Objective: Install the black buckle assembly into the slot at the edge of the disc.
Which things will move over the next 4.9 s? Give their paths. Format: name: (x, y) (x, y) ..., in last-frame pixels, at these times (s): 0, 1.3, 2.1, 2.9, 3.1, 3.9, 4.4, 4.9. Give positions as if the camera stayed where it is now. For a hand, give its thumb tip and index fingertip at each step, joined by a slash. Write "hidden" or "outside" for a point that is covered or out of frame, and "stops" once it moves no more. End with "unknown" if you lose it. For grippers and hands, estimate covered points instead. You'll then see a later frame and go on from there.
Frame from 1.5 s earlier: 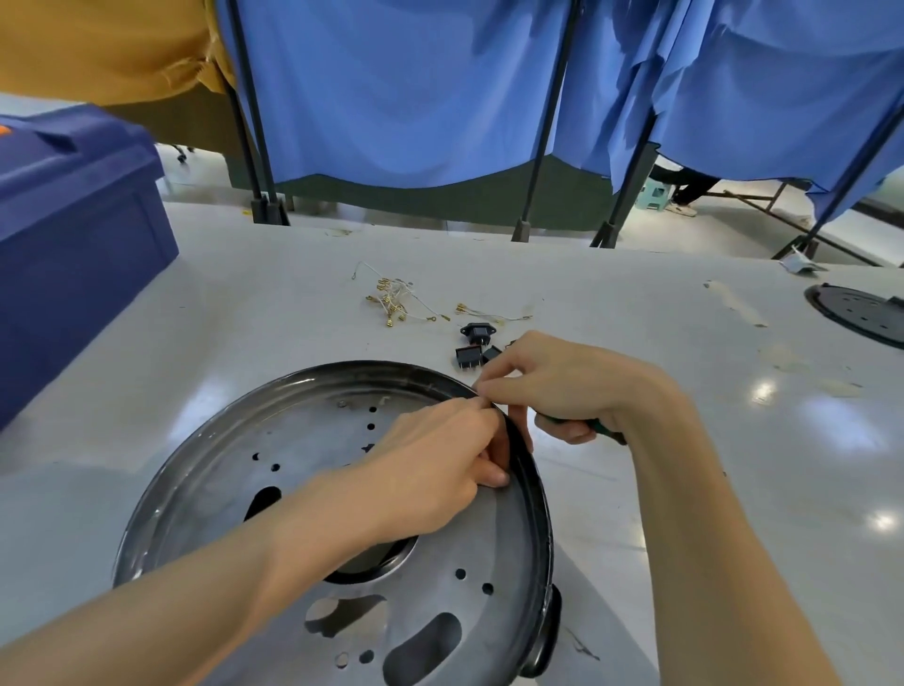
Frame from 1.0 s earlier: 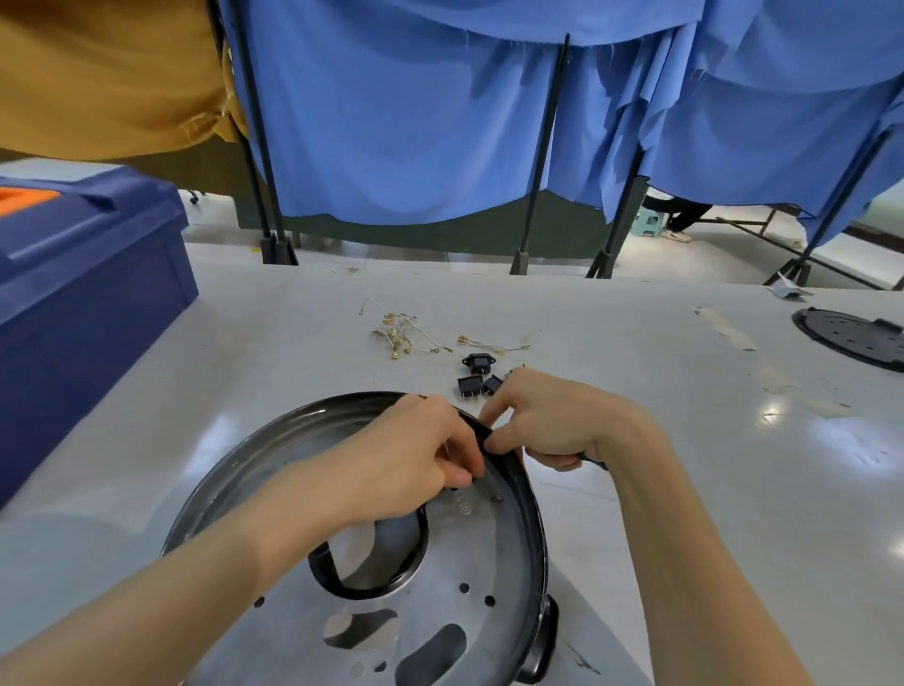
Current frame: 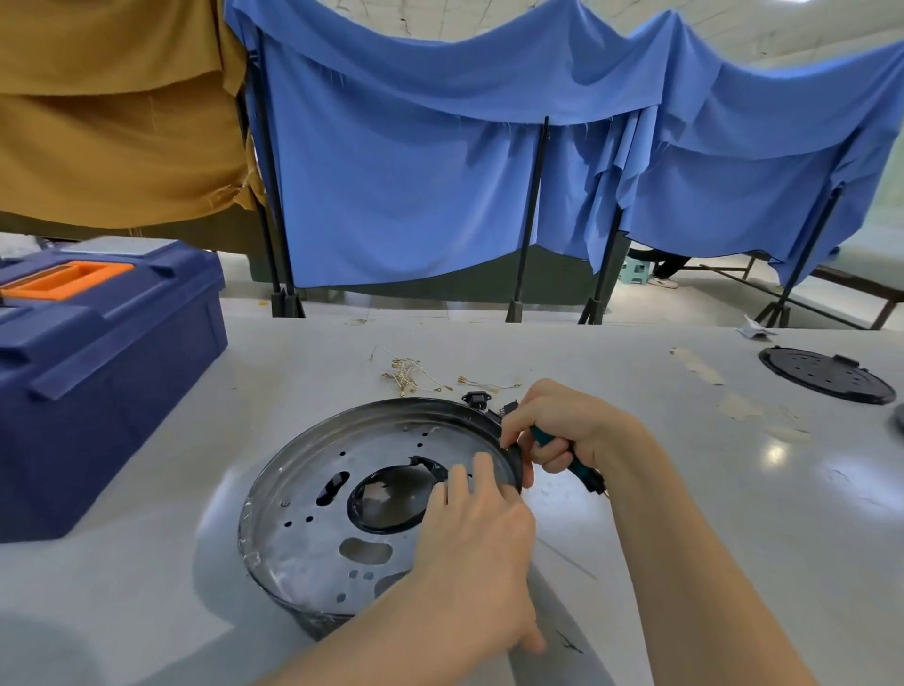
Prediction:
round black housing with metal disc: (381, 509) (422, 467) (427, 504) (415, 524) (411, 526) (399, 508) stops
green-handled screwdriver: (590, 478) (601, 496) (577, 472) (564, 476) (547, 472) (570, 395) (460, 343) (449, 355)
left hand: (534, 605)/(506, 518) (348, 409)/(384, 371) (394, 386)/(387, 389) (361, 413)/(366, 437) (352, 410)/(366, 440) (359, 431)/(360, 402) (457, 365)/(469, 379) (433, 368)/(433, 374)
right hand: (510, 444)/(532, 441) (507, 437)/(533, 442) (496, 432)/(512, 444) (502, 464)/(506, 451) (494, 458)/(498, 450) (600, 328)/(580, 339) (521, 348)/(512, 314) (487, 393)/(469, 367)

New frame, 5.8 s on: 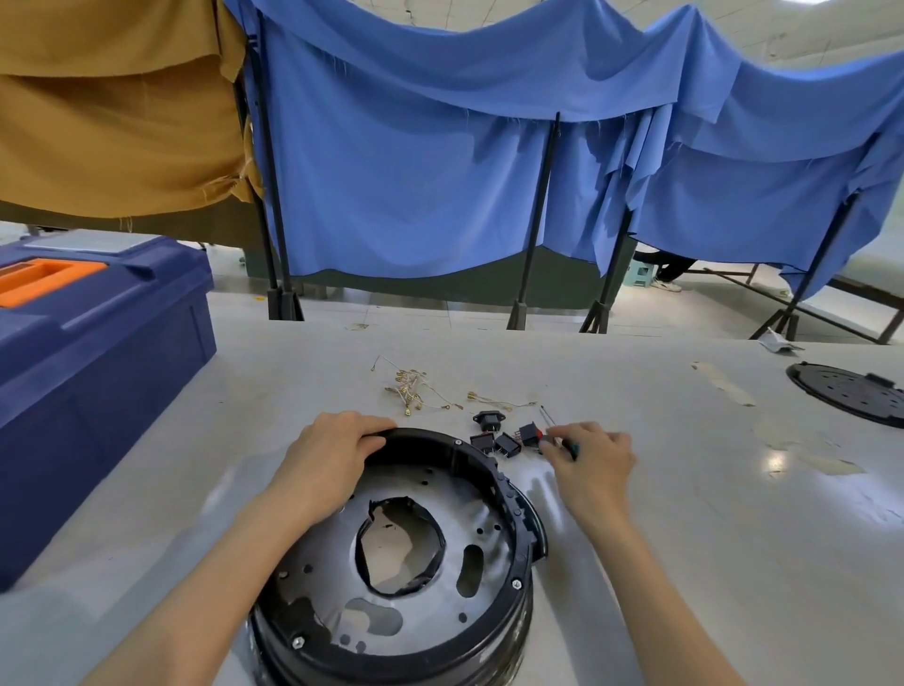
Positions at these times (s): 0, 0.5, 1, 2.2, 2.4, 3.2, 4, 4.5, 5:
round black housing with metal disc: (395, 563) (389, 564) (366, 567) (326, 569) (326, 570) (325, 573) (324, 572) (322, 577) (324, 560)
green-handled screwdriver: (568, 446) (570, 473) stops
black and red rocker switch: (483, 443) (486, 444) (500, 441) (479, 458) (478, 475) (456, 478) (450, 479) (442, 481) (429, 479)
left hand: (378, 431)/(394, 416) (371, 433)/(390, 419) (364, 431)/(382, 410) (467, 498)/(440, 484) (424, 491)/(431, 485) (436, 490)/(437, 480) (443, 489)/(425, 441) (449, 496)/(425, 439) (451, 500)/(427, 442)
right hand: (543, 435)/(545, 427) (478, 446)/(482, 424) (484, 456)/(479, 431) (480, 482)/(478, 442) (485, 493)/(483, 464) (459, 502)/(458, 480) (483, 488)/(452, 485) (485, 507)/(455, 483) (522, 450)/(514, 432)

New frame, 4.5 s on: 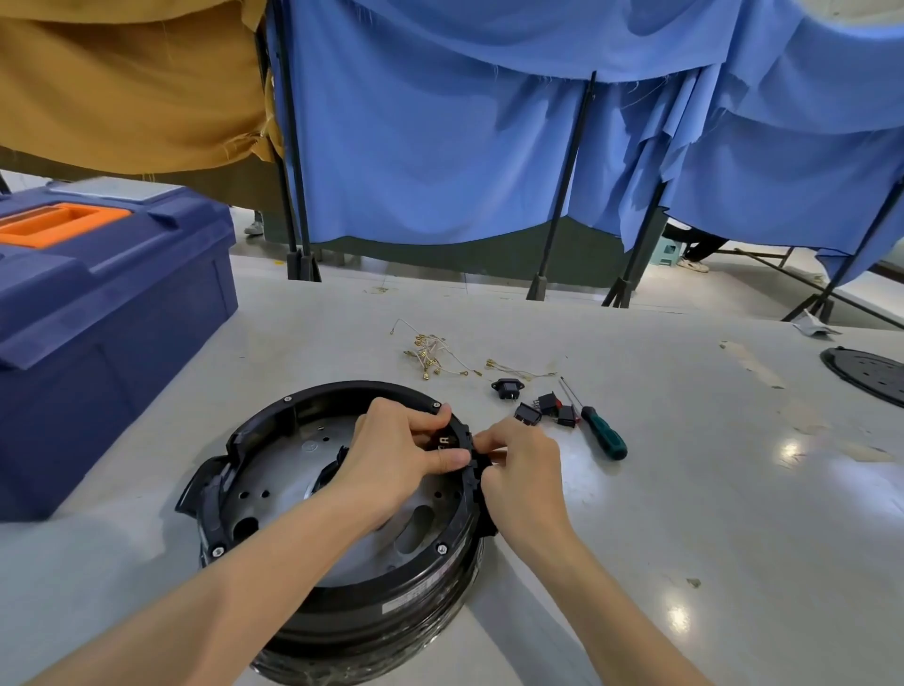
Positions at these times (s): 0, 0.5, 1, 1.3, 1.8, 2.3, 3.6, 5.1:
black and red rocker switch: (527, 413) (528, 414) (524, 426) (510, 409) (496, 453) (485, 456) (476, 462) (452, 459)
left hand: (467, 457)/(445, 401) (470, 461)/(447, 404) (470, 460)/(447, 404) (468, 462)/(446, 404) (463, 486)/(444, 388) (465, 498)/(448, 414) (463, 487)/(452, 413) (468, 479)/(450, 408)
right hand: (502, 470)/(473, 446) (541, 419)/(533, 401) (528, 435)/(516, 408) (508, 426)/(503, 399) (504, 462)/(496, 443) (494, 474)/(485, 455) (491, 470)/(488, 464) (551, 414)/(543, 392)

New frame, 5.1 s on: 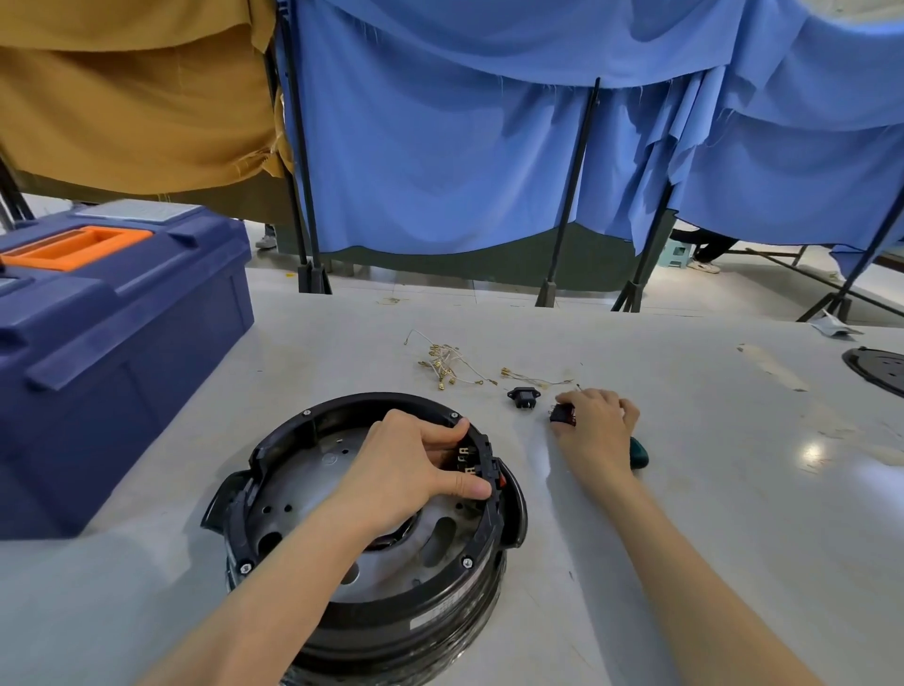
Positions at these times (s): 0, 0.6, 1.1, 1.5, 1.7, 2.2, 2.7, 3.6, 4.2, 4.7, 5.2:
black and red rocker switch: (562, 413) (538, 418) (522, 480) (512, 485) (512, 486) (505, 487) (496, 489) (491, 490) (474, 473) stops
black and red rocker switch: (588, 428) (588, 428) (588, 428) (588, 428) (588, 428) (588, 428) (588, 428) (588, 428) (576, 420) (555, 431) (523, 475)
left hand: (490, 491)/(469, 419) (490, 487)/(468, 419) (489, 516)/(480, 435) (476, 535)/(471, 436) (481, 537)/(472, 432) (486, 536)/(477, 432) (484, 537)/(474, 434) (480, 527)/(473, 431) (488, 513)/(468, 419) stops
right hand: (569, 422)/(559, 400) (518, 441)/(523, 398) (521, 501)/(520, 477) (511, 507)/(529, 485) (514, 510)/(529, 493) (504, 505)/(510, 493) (507, 497)/(497, 476) (527, 517)/(489, 471) (590, 424)/(576, 416) (548, 437)/(544, 429) (519, 497)/(517, 461)

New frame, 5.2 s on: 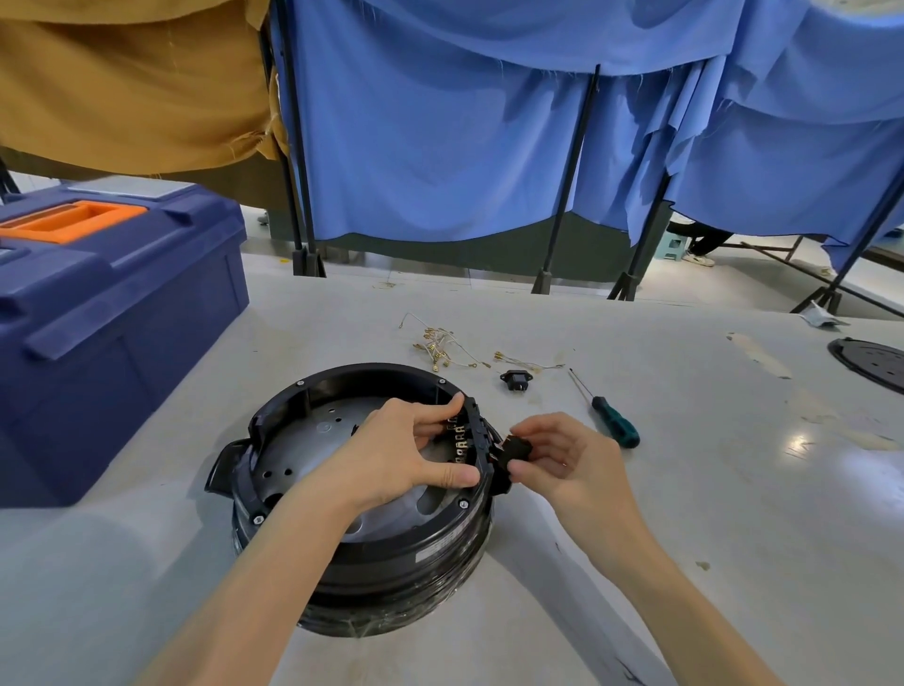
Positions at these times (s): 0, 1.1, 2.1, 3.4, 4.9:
round black housing with metal disc: (362, 492) (361, 493) (360, 492) (369, 498) (454, 521)
black and red rocker switch: (513, 450) (500, 464) (487, 467) (474, 463) hidden
left hand: (479, 484)/(463, 396) (477, 484)/(465, 395) (467, 482)/(460, 397) (431, 384)/(437, 346) (451, 395)/(393, 409)
right hand: (509, 472)/(508, 437) (501, 484)/(499, 453) (508, 483)/(491, 467) (464, 483)/(491, 448) (536, 420)/(510, 394)

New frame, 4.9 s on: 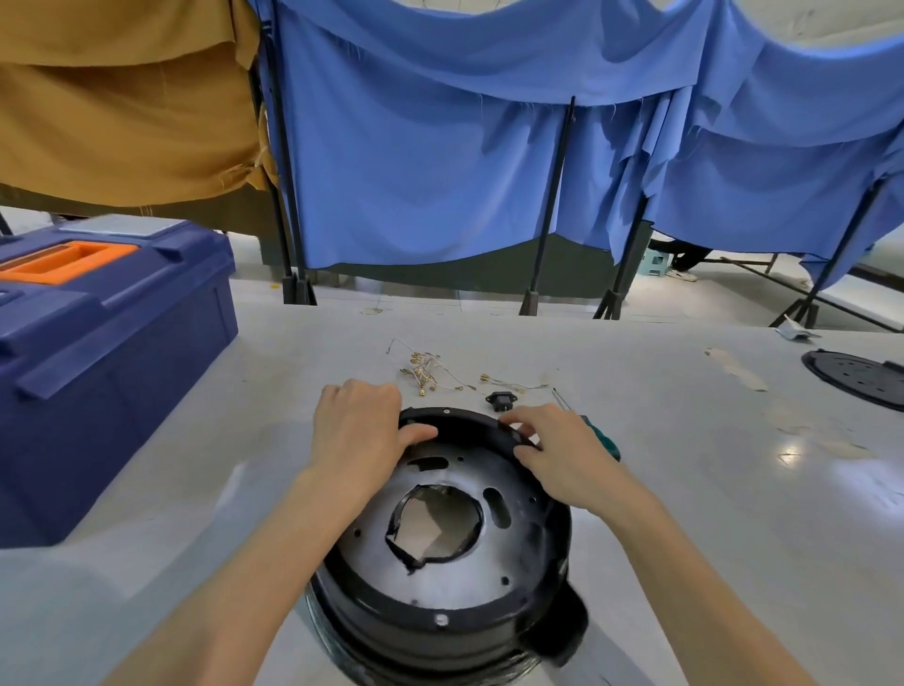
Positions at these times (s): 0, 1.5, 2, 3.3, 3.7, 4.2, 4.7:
round black housing with metal disc: (441, 545) (376, 537) stops
black flanged power socket: (501, 400) (501, 400) (499, 401) (487, 434) (489, 434) (488, 438) (487, 443)
left hand: (435, 419)/(379, 436) (436, 415)/(443, 379) (430, 416)/(438, 377) (471, 409)/(464, 444) (489, 415)/(475, 462) (483, 430)/(474, 469) (482, 432)/(476, 467)
right hand: (518, 442)/(493, 417) (467, 436)/(453, 430) (504, 414)/(498, 379) (500, 454)/(487, 420) (493, 454)/(484, 419) (490, 423)/(478, 416) (484, 426)/(478, 428)

